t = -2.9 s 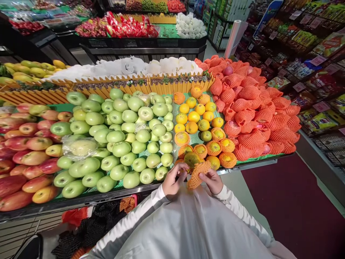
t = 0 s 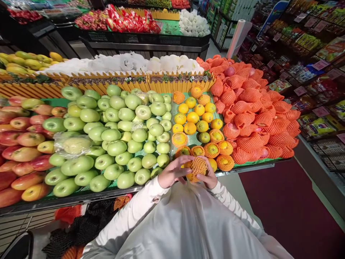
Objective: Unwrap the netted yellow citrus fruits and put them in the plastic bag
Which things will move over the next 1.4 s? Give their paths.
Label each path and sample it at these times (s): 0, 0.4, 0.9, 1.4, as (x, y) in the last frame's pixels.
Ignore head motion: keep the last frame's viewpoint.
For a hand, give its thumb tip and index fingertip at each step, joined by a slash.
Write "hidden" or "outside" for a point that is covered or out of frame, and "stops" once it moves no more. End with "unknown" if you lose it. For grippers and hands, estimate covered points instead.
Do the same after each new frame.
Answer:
yellow-green citrus fruit: (198, 168) (201, 170) (208, 173) (204, 136)
orange foam net sleeve: (198, 168) (199, 171) (208, 173) (198, 136)
left hand: (191, 170)/(193, 159) (190, 163)/(188, 162) (200, 180)/(199, 171) (186, 175)/(188, 168)
right hand: (197, 176)/(198, 159) (201, 180)/(204, 159) (213, 187)/(202, 162) (198, 142)/(202, 129)

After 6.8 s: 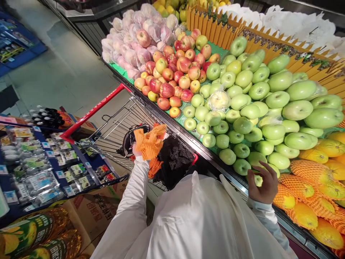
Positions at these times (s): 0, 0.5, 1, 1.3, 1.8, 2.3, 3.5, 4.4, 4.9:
bunch of orange foam nets: hidden hidden (307, 149) (336, 132) (326, 140) stops
orange foam net sleeve: hidden (260, 190) outside outside outside outside outside outside outside
greenish citrus fruit: hidden (323, 233) (323, 233) (323, 233) hidden hidden (330, 225) (326, 227) (323, 228)
right hand: (247, 171)/(253, 166) (259, 191)/(264, 180) outside outside outside outside outside outside outside

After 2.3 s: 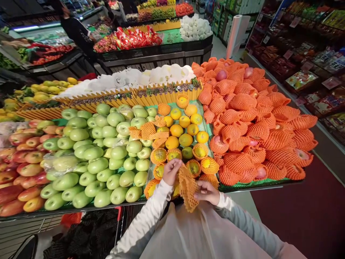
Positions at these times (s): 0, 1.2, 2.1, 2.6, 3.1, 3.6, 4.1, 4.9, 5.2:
orange foam net sleeve: (188, 187) (205, 166) (178, 186) (186, 182) (193, 183) (193, 182) (187, 177) (188, 181) (188, 179)
greenish citrus fruit: hidden (187, 178) (189, 180) (190, 181) (197, 183) (198, 181) (196, 174) (191, 185) (189, 185)
left hand: (181, 161)/(181, 165) (189, 187)/(184, 168) (170, 178)/(170, 181) (180, 176)/(179, 181) (186, 176)/(185, 181) (187, 178)/(187, 179) (179, 178)/(179, 169) (182, 186)/(187, 173) (183, 186)/(190, 174)
right hand: (195, 201)/(193, 194) (212, 172)/(212, 151) (185, 177)/(186, 178) (190, 166)/(192, 170) (199, 177)/(198, 171) (196, 190)/(192, 174) (192, 187)/(198, 162) (196, 183)/(193, 169) (196, 177)/(198, 176)

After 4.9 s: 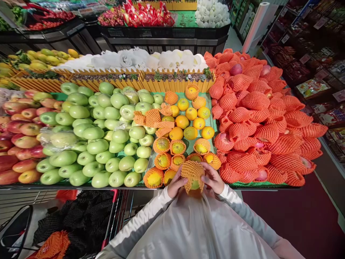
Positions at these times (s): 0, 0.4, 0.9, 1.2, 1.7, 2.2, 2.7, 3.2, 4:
orange foam net sleeve: (192, 173) (192, 172) (194, 174) (195, 173) (196, 171) (191, 164) (199, 166) (197, 163) (204, 168)
greenish citrus fruit: (193, 178) (190, 177) (194, 184) (194, 186) (185, 171) (198, 171) (205, 166) (199, 170) (204, 170)
left hand: (186, 178)/(191, 166) (186, 178)/(194, 167) (194, 204)/(199, 173) (189, 198)/(193, 172) (180, 180)/(182, 164) (194, 178)/(187, 161) (193, 182)/(189, 185) (184, 176)/(186, 180) (191, 176)/(190, 176)
right hand: (201, 177)/(199, 163) (202, 171)/(203, 170) unknown

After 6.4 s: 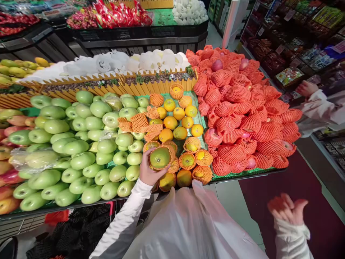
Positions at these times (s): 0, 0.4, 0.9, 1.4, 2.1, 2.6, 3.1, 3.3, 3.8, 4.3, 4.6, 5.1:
orange foam net sleeve: (167, 155) (170, 149) (170, 159) (155, 170) (186, 153) (187, 152) hidden hidden hidden (186, 151) stops
greenish citrus fruit: (160, 158) (162, 152) (159, 163) (147, 178) (185, 146) (184, 146) (185, 144) (184, 144) (186, 145) (184, 145) stops
yellow-orange citrus fruit: (167, 181) (167, 181) (167, 181) (167, 181) hidden hidden hidden hidden hidden hidden (184, 178) (182, 182)
left hand: (169, 164)/(156, 149) (173, 159)/(158, 144) (171, 170)/(154, 159) (158, 181)/(138, 170) (185, 152)/(183, 140) (187, 152)/(183, 136) (188, 152)/(179, 139) (190, 152)/(178, 138) (190, 152)/(180, 138) (188, 156)/(181, 141) (187, 189)/(184, 172) (185, 191)/(180, 173)

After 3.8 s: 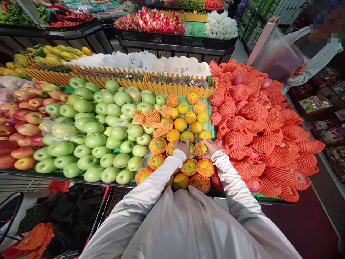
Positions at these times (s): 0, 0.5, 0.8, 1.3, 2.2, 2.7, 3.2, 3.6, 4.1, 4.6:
yellow-orange citrus fruit: hidden hidden (180, 184) (176, 188) (105, 169) (110, 167) (142, 176) (141, 177) (132, 176) (132, 176)
orange foam net sleeve: hidden hidden (159, 133) (159, 133) (157, 128) (156, 157) (172, 184) (171, 178) (165, 184) (171, 189)
left hand: (193, 158)/(186, 142) (190, 161)/(187, 145) (181, 194)/(183, 176) (179, 195)/(178, 176) (96, 170)/(119, 164) (122, 179)/(125, 157) (151, 186)/(157, 164) (152, 187)/(155, 164) (159, 184)/(158, 180) (157, 189)/(160, 191)
right hand: (200, 158)/(199, 143) (198, 163)/(202, 151) (193, 192)/(195, 175) (198, 192)/(198, 178) (151, 139)/(157, 134) (163, 159)/(163, 162) (177, 182)/(181, 195) (174, 174)/(182, 177) (172, 180)/(177, 178) (179, 183)/(176, 182)

